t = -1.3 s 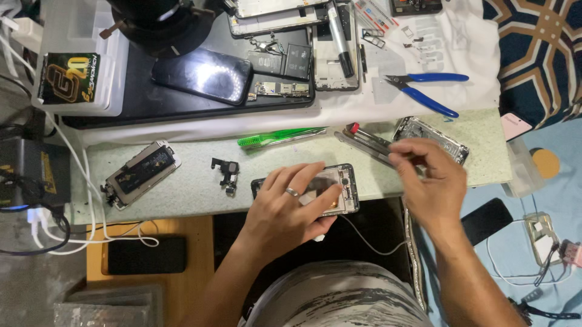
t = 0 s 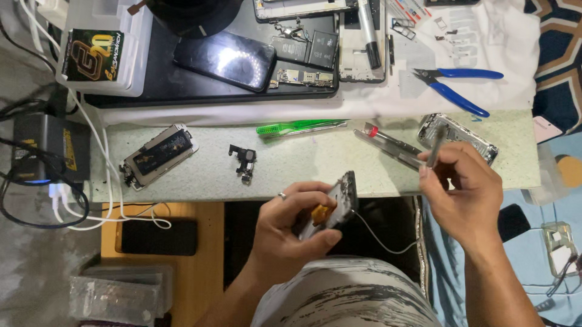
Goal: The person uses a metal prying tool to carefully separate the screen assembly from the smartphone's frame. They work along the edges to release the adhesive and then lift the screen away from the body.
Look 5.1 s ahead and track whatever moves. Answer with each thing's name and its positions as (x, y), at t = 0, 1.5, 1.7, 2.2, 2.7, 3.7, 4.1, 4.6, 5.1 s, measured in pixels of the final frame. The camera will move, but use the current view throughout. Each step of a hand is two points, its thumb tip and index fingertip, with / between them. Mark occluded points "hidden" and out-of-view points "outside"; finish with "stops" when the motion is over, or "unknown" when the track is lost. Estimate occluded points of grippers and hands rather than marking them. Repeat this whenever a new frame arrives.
black smartphone with cracked screen: (327, 208) (335, 229) (334, 228) (334, 229) (339, 235) (351, 237) (350, 233) (346, 233) (347, 225)
silver metal prying tool: (436, 149) (417, 180) (415, 186) (415, 179) (404, 168) (412, 158) (417, 167) (434, 188) (444, 194)
left hand: (336, 235)/(333, 205) (314, 196)/(361, 199) (314, 195)/(360, 199) (313, 197)/(360, 200) (321, 206)/(363, 205) (346, 227)/(328, 196) (377, 255)/(337, 192) (371, 260)/(337, 195) (369, 241)/(334, 191)
right hand: (424, 167)/(424, 160) (383, 181)/(390, 174) (381, 183)/(389, 177) (381, 183)/(387, 177) (387, 176)/(386, 171) (391, 176)/(389, 170) (388, 189)/(387, 180) (386, 205)/(391, 195) (398, 202)/(406, 196)

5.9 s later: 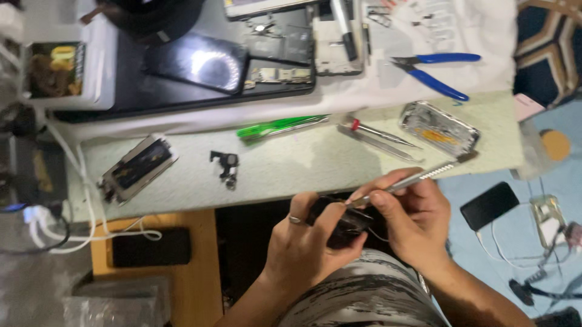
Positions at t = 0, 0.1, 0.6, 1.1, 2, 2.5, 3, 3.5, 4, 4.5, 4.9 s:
silver metal prying tool: (409, 181) (406, 178) (404, 185) (419, 214) (419, 226) (415, 223) (413, 225) (418, 199) (422, 225) (413, 228) (417, 209)
left hand: (363, 240)/(337, 203) (359, 236)/(335, 204) (358, 238)/(336, 198) (362, 244)/(322, 192) (364, 248)/(326, 196) (363, 245)/(325, 197) (363, 247)/(326, 198) (365, 253)/(327, 202) (365, 255)/(319, 195) (363, 253)/(314, 188) (364, 256)/(322, 194)
right hand: (377, 196)/(380, 184) (375, 196)/(376, 181) (369, 201)/(373, 188) (377, 209)/(392, 200) (374, 214)/(390, 205) (370, 215)/(381, 206) (370, 216)/(379, 206) (378, 209)/(383, 198) (375, 215)/(388, 208) (372, 215)/(385, 209) (378, 212)/(384, 202)

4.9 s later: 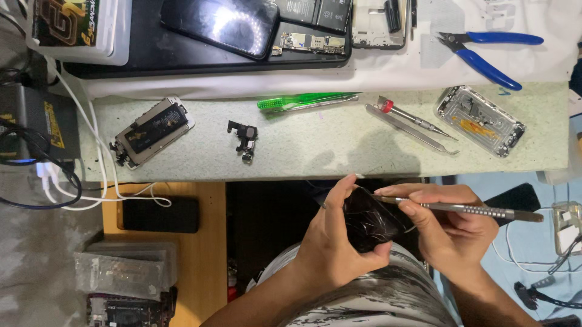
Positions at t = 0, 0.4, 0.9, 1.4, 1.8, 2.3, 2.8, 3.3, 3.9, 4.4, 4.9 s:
silver metal prying tool: (457, 208) (475, 212) (473, 225) (470, 225) (461, 232) (419, 257) (455, 209) (457, 193) (455, 209) (446, 176) (466, 196)
left hand: (385, 249)/(350, 179) (389, 252)/(361, 197) (386, 248)/(359, 195) (386, 246)/(360, 187) (384, 245)/(358, 189) (381, 249)/(351, 189) (381, 247)/(351, 190) (384, 251)/(358, 196) (381, 248)/(359, 199) (384, 251)/(359, 198) (386, 248)/(359, 194)
right hand: (409, 205)/(420, 195) (421, 212)/(430, 199) (420, 214)/(438, 202) (416, 211)/(436, 203) (409, 212)/(428, 204) (383, 225)/(401, 219) (405, 204)/(416, 193) (412, 200)/(418, 191) (403, 208)/(412, 197) (410, 191)/(413, 182) (417, 198)/(426, 187)

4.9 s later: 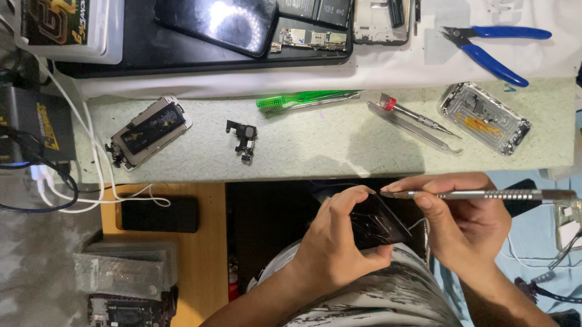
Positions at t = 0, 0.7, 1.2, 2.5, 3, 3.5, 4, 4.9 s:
black smartphone with cracked screen: (370, 223) (367, 223) (366, 224) (368, 221) (366, 219) (374, 204) (376, 191) (368, 172)
silver metal prying tool: (473, 194) (451, 249) (448, 238) (458, 225) (448, 199) (474, 185) (469, 133) (470, 147)
left hand: (390, 247)/(362, 193) (386, 247)/(358, 191) (385, 246)/(357, 191) (385, 240)/(361, 190) (384, 238)/(364, 187) (389, 219)/(372, 169) (387, 206)/(372, 155) (383, 193)/(356, 132)
right hand: (422, 196)/(432, 185) (396, 220)/(413, 211) (406, 222)/(420, 208) (406, 205)/(417, 197) (412, 198)/(419, 189) (427, 178)/(439, 169) (434, 144)/(430, 138) (416, 150)/(429, 138)

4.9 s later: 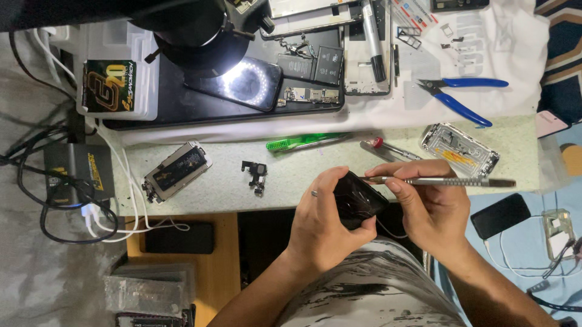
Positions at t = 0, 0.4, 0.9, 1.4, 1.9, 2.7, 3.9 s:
black smartphone with cracked screen: (355, 202) (354, 199) (355, 200) (356, 201) (359, 203) (362, 212) (358, 225)
silver metal prying tool: (436, 182) (441, 188) (438, 190) (439, 192) (443, 194) (430, 163) (417, 162)
left hand: (369, 218)/(342, 170) (369, 214)/(343, 167) (370, 214)/(343, 167) (371, 218)/(344, 170) (373, 219)/(346, 170) (382, 228)/(355, 176) (389, 233)/(363, 186)
right hand: (394, 183)/(403, 173) (396, 188)/(404, 177) (394, 188)/(403, 178) (397, 188)/(405, 177) (397, 192)/(407, 180) (397, 173)/(398, 168) (387, 177)/(386, 173)

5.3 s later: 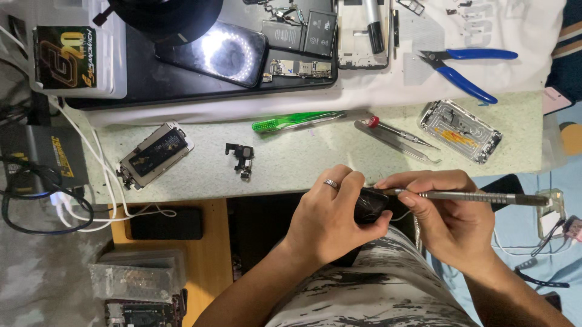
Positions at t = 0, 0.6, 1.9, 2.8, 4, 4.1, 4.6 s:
silver metal prying tool: (459, 196) (456, 209) (449, 197) (417, 148) (438, 156) (450, 157) (441, 159)
right hand: (409, 197)/(416, 184) (403, 203)/(410, 191) (406, 201)/(409, 189) (396, 169)/(391, 166) (404, 179)/(401, 174) (412, 179)/(413, 169) (401, 181)/(398, 175)

